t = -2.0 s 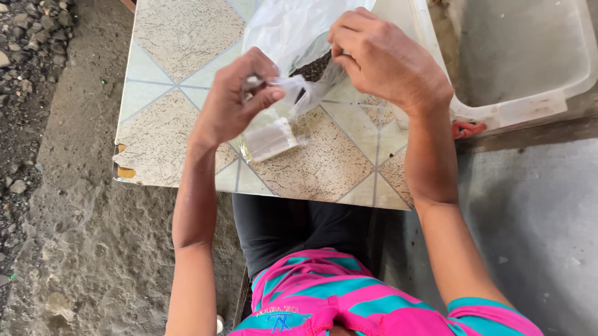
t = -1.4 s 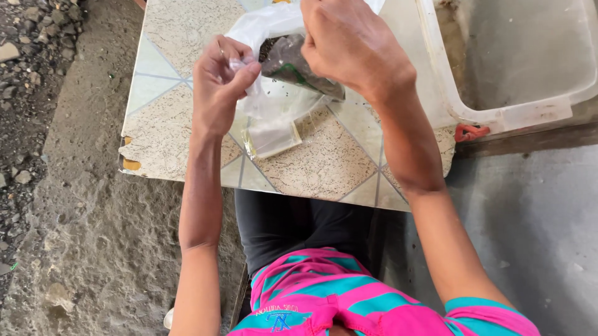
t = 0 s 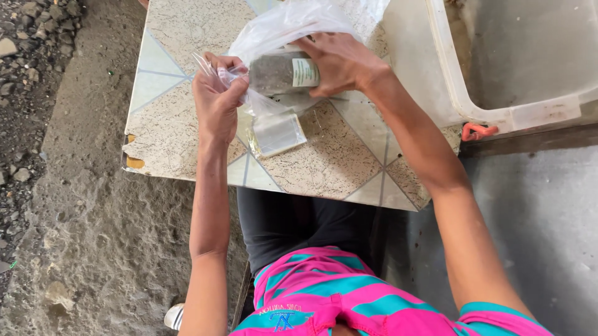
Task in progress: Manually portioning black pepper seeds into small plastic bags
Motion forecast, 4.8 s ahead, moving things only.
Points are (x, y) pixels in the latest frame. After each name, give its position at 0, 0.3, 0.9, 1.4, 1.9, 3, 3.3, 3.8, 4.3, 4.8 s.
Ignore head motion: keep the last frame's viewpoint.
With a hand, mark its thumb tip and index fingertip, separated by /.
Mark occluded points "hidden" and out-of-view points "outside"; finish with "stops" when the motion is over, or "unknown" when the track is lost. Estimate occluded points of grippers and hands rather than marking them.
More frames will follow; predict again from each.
white plastic carrier bag: (294, 42) (296, 58) (302, 59) (313, 68) (308, 65) (305, 67) (311, 65) (309, 69) (309, 69) (317, 69)
green-printed black pepper packet: (288, 74) (297, 72) (291, 74) (284, 77) (285, 76) (310, 75) (306, 75) (323, 74) (352, 54) (336, 73)
single small clear plastic bag: (211, 69) (203, 59) (196, 56) (197, 69) (190, 69) (194, 63) (196, 68) (200, 68) (200, 65) (207, 64)
left hand: (248, 81)/(228, 73) (239, 79)/(225, 60) (233, 77)/(216, 53) (237, 86)/(222, 53) (232, 85)/(215, 55) (237, 79)/(221, 48) (240, 85)/(224, 52) (242, 84)/(226, 53) (242, 84)/(226, 50) (250, 85)/(235, 50)
right hand: (303, 98)/(288, 36) (322, 87)/(300, 44) (336, 88)/(326, 39) (295, 105)/(293, 61) (300, 87)/(286, 67) (320, 77)/(292, 62) (332, 82)/(320, 83) (334, 84)/(329, 78) (338, 72)/(323, 57) (348, 82)/(329, 62)

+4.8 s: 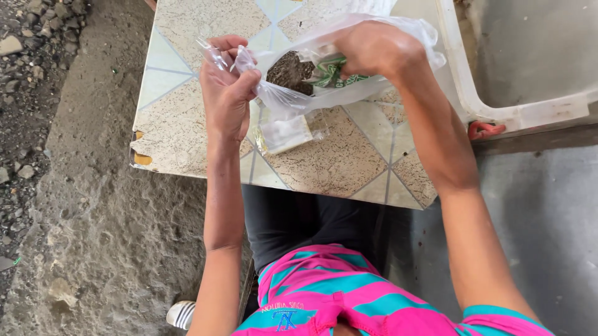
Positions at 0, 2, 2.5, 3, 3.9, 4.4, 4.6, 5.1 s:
white plastic carrier bag: (322, 61) (325, 75) (323, 76) (327, 76) (357, 75) (355, 75) (354, 73) (351, 72)
green-printed black pepper packet: (341, 67) hidden (364, 40) (388, 103) (415, 176) (404, 134) (408, 134) (412, 148)
single small clear plastic bag: (215, 55) (213, 41) (216, 49) (217, 42) (235, 42) (230, 45) stops
translucent plastic tub with red handle: (516, 56) (516, 56) (516, 56) (516, 56) (534, 110) (532, 87) (529, 65) (529, 65)
left hand: (257, 77)/(242, 41) (256, 63)/(244, 27) (259, 74)/(249, 35) (263, 69)/(252, 33) (278, 66)/(268, 30) (273, 68)/(262, 33) stops

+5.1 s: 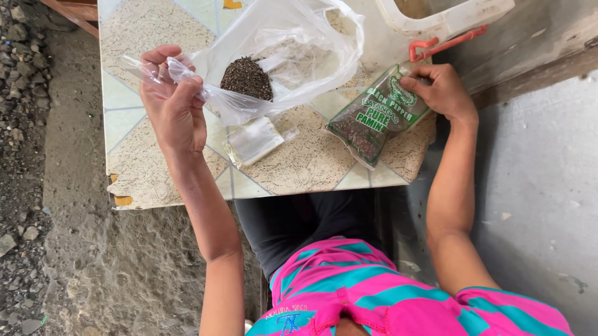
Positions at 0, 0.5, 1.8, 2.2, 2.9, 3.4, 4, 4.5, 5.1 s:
white plastic carrier bag: (280, 61) (280, 61) (276, 56) (275, 55) (266, 85) (258, 74) (263, 67) (260, 71) (267, 68)
green-printed black pepper packet: (378, 117) (408, 116) (395, 118) (395, 114) (376, 109) stops
stack of small clear plastic bags: (255, 141) (255, 141) (255, 141) (255, 141) (255, 141) (255, 141) (255, 141) (249, 145) (197, 150)
single small clear plastic bag: (146, 71) (141, 70) (139, 70) (136, 69) (190, 100) (177, 88) (195, 73) (201, 75) (199, 76)
left hand: (198, 80)/(173, 50) (195, 81)/(171, 50) (192, 80)/(167, 49) (191, 79)/(164, 50) (209, 97)/(201, 91) (192, 82)/(196, 84) (213, 67)/(215, 75) (221, 69)/(222, 77) (219, 70)/(218, 77)
right hand: (402, 83)/(404, 82) (433, 101)/(438, 93) (393, 77)/(391, 64) (398, 69)/(399, 53) (264, 42)/(280, 46) (273, 37)/(275, 28) (259, 128)/(238, 105) (261, 158)/(268, 120) (232, 167)/(227, 143)

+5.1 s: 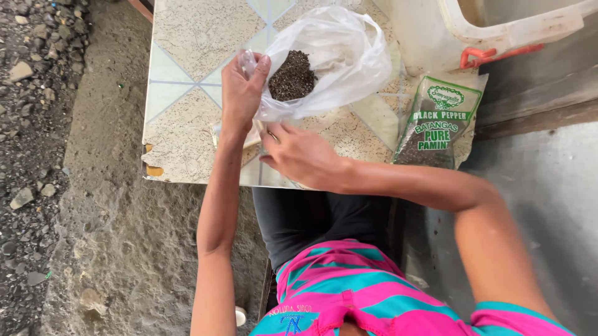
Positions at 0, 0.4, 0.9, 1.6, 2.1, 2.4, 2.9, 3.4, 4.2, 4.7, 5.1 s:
white plastic carrier bag: (322, 65) (337, 69) (312, 86) (330, 90) (329, 98) stops
single small clear plastic bag: (248, 63) (265, 59) (234, 86) (245, 90) (235, 101) (320, 99) (309, 136) (314, 135) (312, 101) (314, 105) (309, 107)
left hand: (268, 59)/(266, 67) (292, 58)/(297, 60) (245, 75)/(262, 74) (258, 79)/(265, 87) (245, 76)/(242, 80) (337, 100)/(319, 93) (315, 124)/(312, 117) (330, 132)/(327, 130) (320, 104)/(309, 94) (321, 112)/(315, 98) (323, 104)/(314, 96)
right hand: (265, 157)/(264, 133) (346, 120)/(339, 112) (314, 48)/(320, 48) (339, 123)/(339, 125) (325, 86)/(321, 82) (338, 89)/(336, 87) (336, 119)/(337, 107) (336, 116)/(339, 109) (331, 102)/(325, 88) (319, 97)/(323, 96) (318, 99)/(324, 94)

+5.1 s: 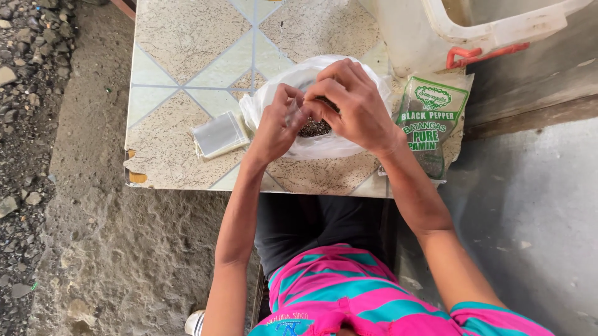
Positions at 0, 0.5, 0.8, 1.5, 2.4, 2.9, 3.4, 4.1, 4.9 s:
single small clear plastic bag: (296, 112) (291, 113) (289, 110) (294, 100) (272, 91) (287, 116) (307, 129) (311, 121) (310, 122)
left hand: (310, 109)/(301, 100) (304, 114)/(302, 107) (304, 114)/(301, 103) (305, 131)/(287, 58) (258, 92)/(257, 62) (297, 133)/(277, 71) (320, 150)/(321, 115) (310, 129)/(307, 109) (304, 117)/(295, 122)
right hand: (305, 104)/(310, 100) (296, 121)/(296, 112) (293, 122)/(292, 103) (296, 101)/(294, 103) (283, 103)/(277, 102) (299, 108)/(302, 111) (314, 126)/(313, 120) (325, 122)/(318, 121) (320, 122)/(323, 108)

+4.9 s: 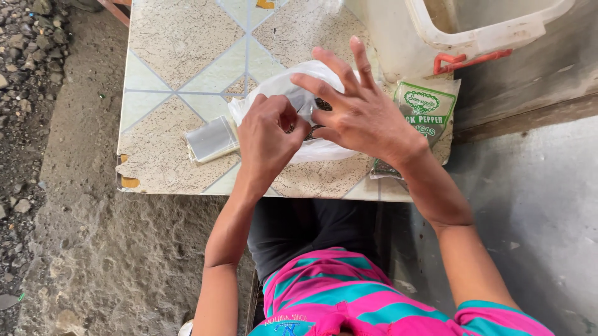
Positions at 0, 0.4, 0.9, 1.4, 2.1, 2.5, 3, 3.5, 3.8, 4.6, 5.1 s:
single small clear plastic bag: (306, 126) (303, 114) (305, 128) (293, 117) (292, 115) (295, 112) (299, 111) (299, 112) (299, 112) (293, 115) (293, 116)
left hand: (301, 121)/(293, 126) (299, 118)/(292, 114) (316, 155)/(321, 115) (305, 140)/(298, 104) (308, 129)/(294, 94) (314, 122)/(296, 91) (319, 120)/(302, 88) (323, 120)/(304, 88) (323, 120)/(303, 89) (319, 119)/(296, 89) (320, 120)/(296, 90)
right hand: (317, 125)/(319, 112) (300, 132)/(314, 124) (304, 143)/(325, 125) (327, 109)/(327, 107) (315, 117)/(320, 111) (311, 110)/(319, 108) (317, 104)/(314, 100) (310, 103)/(314, 99) (310, 104)/(314, 98) (331, 118)/(336, 114) (327, 107)/(333, 103)

